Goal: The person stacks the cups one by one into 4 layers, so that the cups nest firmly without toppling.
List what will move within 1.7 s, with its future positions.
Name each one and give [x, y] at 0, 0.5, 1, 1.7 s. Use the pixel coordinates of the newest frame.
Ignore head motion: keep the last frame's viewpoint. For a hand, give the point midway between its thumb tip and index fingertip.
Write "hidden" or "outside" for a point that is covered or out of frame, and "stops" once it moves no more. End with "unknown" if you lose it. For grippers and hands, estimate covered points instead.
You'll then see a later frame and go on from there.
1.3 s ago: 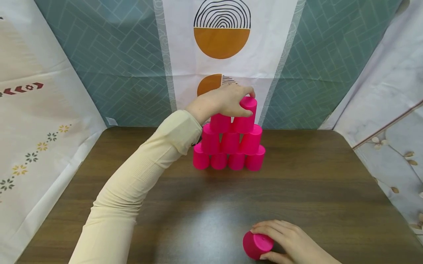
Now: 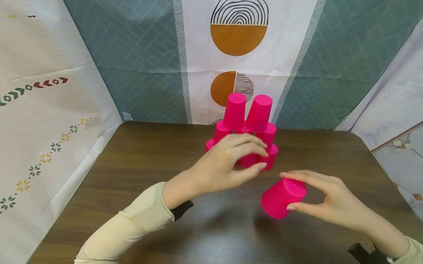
pink plastic cup: [283, 198] [307, 140] [279, 84] [252, 81]
left hand: [263, 165] [224, 236] [197, 254] [218, 127]
right hand: [285, 194] [313, 128] [284, 69] [251, 65]

